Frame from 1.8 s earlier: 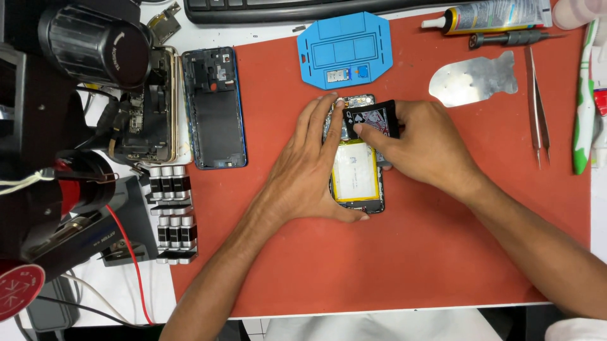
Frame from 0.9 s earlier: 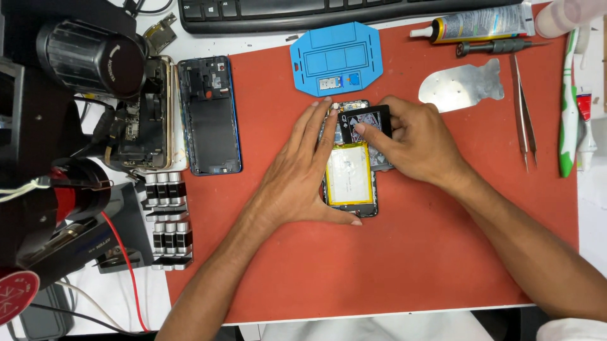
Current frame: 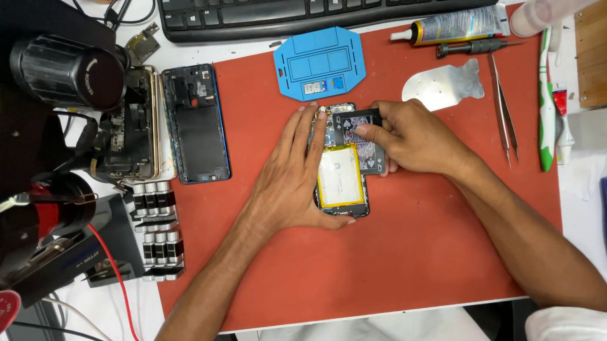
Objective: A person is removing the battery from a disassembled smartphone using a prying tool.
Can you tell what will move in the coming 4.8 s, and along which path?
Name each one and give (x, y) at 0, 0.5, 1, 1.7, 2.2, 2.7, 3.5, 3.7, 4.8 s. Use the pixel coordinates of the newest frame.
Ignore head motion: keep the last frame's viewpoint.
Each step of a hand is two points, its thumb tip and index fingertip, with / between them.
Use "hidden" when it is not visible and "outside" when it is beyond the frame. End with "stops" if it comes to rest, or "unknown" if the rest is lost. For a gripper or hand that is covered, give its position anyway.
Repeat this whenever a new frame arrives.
black playing card: (360, 142) (363, 147) (364, 156) (364, 160) (366, 163) (366, 163) (363, 160) (362, 158) (363, 166)
left hand: (359, 219)/(325, 117) (356, 222)/(325, 117) (357, 222)/(328, 118) (355, 220)/(354, 139) (355, 221)/(352, 142) (356, 223)/(349, 140) (354, 222)/(344, 138) (356, 218)/(340, 131) (357, 220)/(344, 140)
right hand: (360, 129)/(369, 139) (361, 137)/(370, 142) (358, 146)/(372, 153) (355, 157)/(353, 153) (355, 159)/(356, 159) (355, 157)/(362, 162) (354, 166)/(359, 154) (351, 151)/(379, 159) (352, 154)/(350, 158)

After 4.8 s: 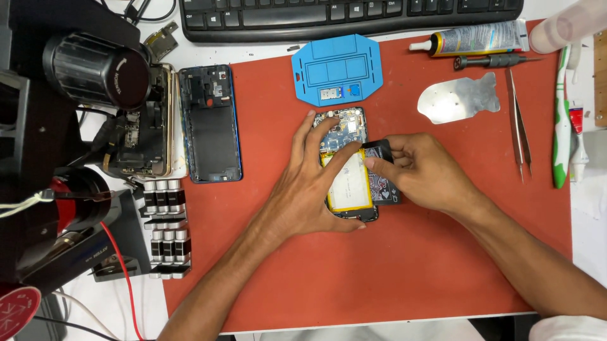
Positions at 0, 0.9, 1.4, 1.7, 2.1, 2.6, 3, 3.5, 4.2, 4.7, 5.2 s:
right hand: (366, 161)/(363, 164) (369, 177)/(388, 179) (364, 177)/(364, 177) (362, 174)/(359, 172) (368, 172)/(373, 174) (363, 176)/(364, 175) (357, 182)/(362, 168) (358, 176)/(360, 166) (367, 166)/(374, 172) (367, 158)/(370, 149) (365, 156)/(364, 153)

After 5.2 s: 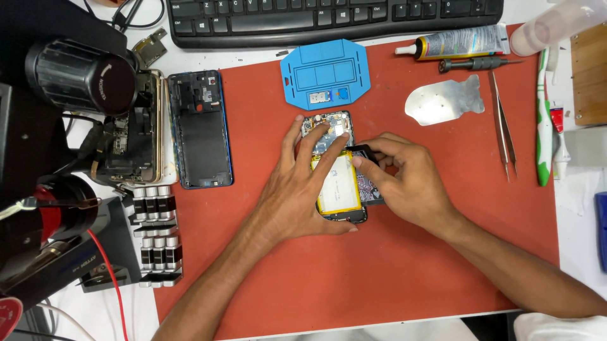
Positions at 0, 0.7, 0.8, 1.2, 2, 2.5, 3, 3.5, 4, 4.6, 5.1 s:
black playing card: (364, 178) (365, 178) (365, 179) (365, 178) (367, 178) (363, 188) (367, 183) (364, 189) (361, 193) (356, 193) (353, 189)
white phone battery with yellow edges: (337, 183) (337, 183) (337, 183) (337, 183) (337, 183) (338, 186) (338, 185) (333, 185) (327, 188) (317, 192) (312, 192)
left hand: (355, 232)/(344, 140) (355, 233)/(347, 140) (356, 232)/(348, 139) (357, 233)/(349, 140) (357, 232)/(349, 140) (357, 232)/(349, 142) (359, 231)/(335, 134) (347, 222)/(317, 121) (339, 219)/(339, 151) (327, 224)/(326, 159) (320, 227)/(315, 164)
right hand: (354, 159)/(353, 156) (359, 156)/(351, 148) (359, 155)/(352, 149) (361, 155)/(354, 155) (361, 154)/(354, 155) (358, 162)/(354, 165) (358, 160)/(349, 168) (341, 177)/(348, 176) (352, 169)/(343, 172) (349, 167)/(349, 164) (351, 166)/(351, 164)

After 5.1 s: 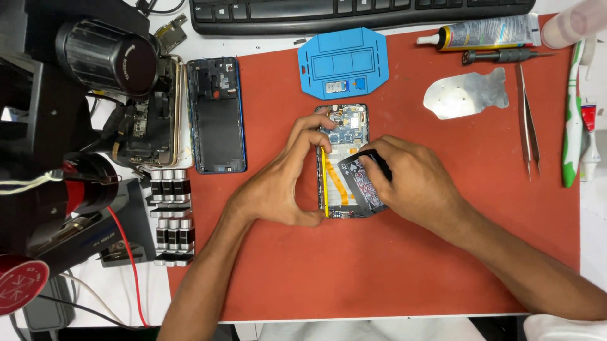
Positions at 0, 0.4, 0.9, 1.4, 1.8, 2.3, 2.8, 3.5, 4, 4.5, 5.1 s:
white phone battery with yellow edges: (324, 182) (319, 182) (313, 181) (314, 182) (313, 182) (310, 182) (310, 181) (311, 180) (301, 179) (298, 179) (271, 172)
left hand: (331, 218)/(329, 154) (335, 201)/(324, 157) (320, 188)/(322, 148) (321, 174)/(323, 152) (320, 169)/(320, 150) (316, 171)/(319, 157) (313, 172)/(318, 146) (315, 172)/(300, 139) (305, 163)/(311, 165) (302, 167)/(307, 162) (278, 162)/(278, 155)
right hand: (365, 158)/(366, 156) (364, 159)/(368, 157) (350, 157)/(368, 153) (349, 155)/(369, 153) (349, 157)/(368, 154) (347, 156)/(367, 155) (347, 158)/(367, 155) (347, 158)/(360, 143) (345, 161)/(343, 155) stops

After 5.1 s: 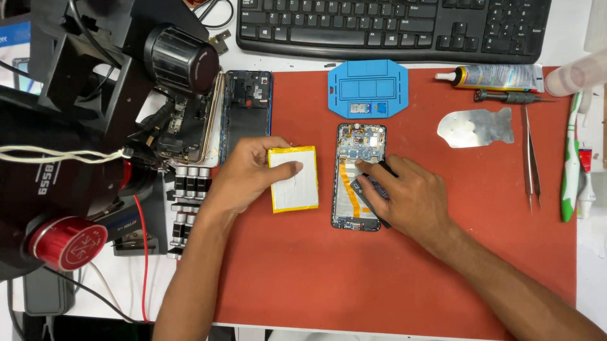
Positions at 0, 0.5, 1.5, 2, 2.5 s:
black playing card: (376, 191) (395, 176) (396, 168) stops
white phone battery with yellow edges: (293, 179) (321, 177) (339, 182) (339, 190) (329, 183)
left hand: (301, 171)/(301, 165) (321, 160)/(328, 160) (338, 173)/(343, 170) (338, 175)/(344, 175) (333, 174)/(338, 171)
right hand: (363, 176)/(365, 172) (389, 148)/(387, 146) (368, 182)/(368, 185) (394, 168)/(389, 171) (419, 168)/(418, 198)

